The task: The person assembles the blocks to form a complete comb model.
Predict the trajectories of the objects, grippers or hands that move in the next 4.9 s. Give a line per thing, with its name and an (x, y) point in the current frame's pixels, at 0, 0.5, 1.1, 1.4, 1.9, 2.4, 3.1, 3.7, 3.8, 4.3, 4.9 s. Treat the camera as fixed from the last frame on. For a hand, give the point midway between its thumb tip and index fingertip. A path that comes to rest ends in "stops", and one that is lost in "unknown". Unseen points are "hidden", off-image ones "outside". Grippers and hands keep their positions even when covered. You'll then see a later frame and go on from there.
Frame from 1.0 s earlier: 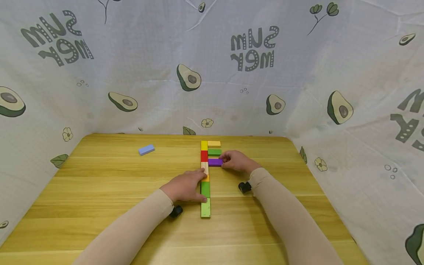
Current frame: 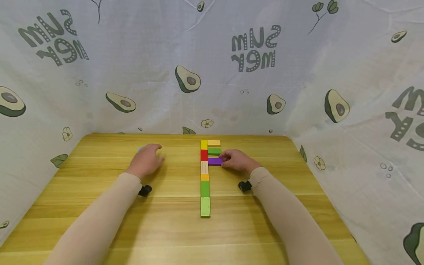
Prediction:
light blue wooden block: (145, 150) (145, 150) (147, 150) (146, 150) (146, 149) (144, 149) (180, 156) (210, 170) (212, 171) (216, 172) (216, 172)
left hand: (169, 153) (144, 154) (144, 154) (145, 152) (146, 151) (145, 152) (181, 158) (212, 171) (214, 172) (218, 173) (220, 173)

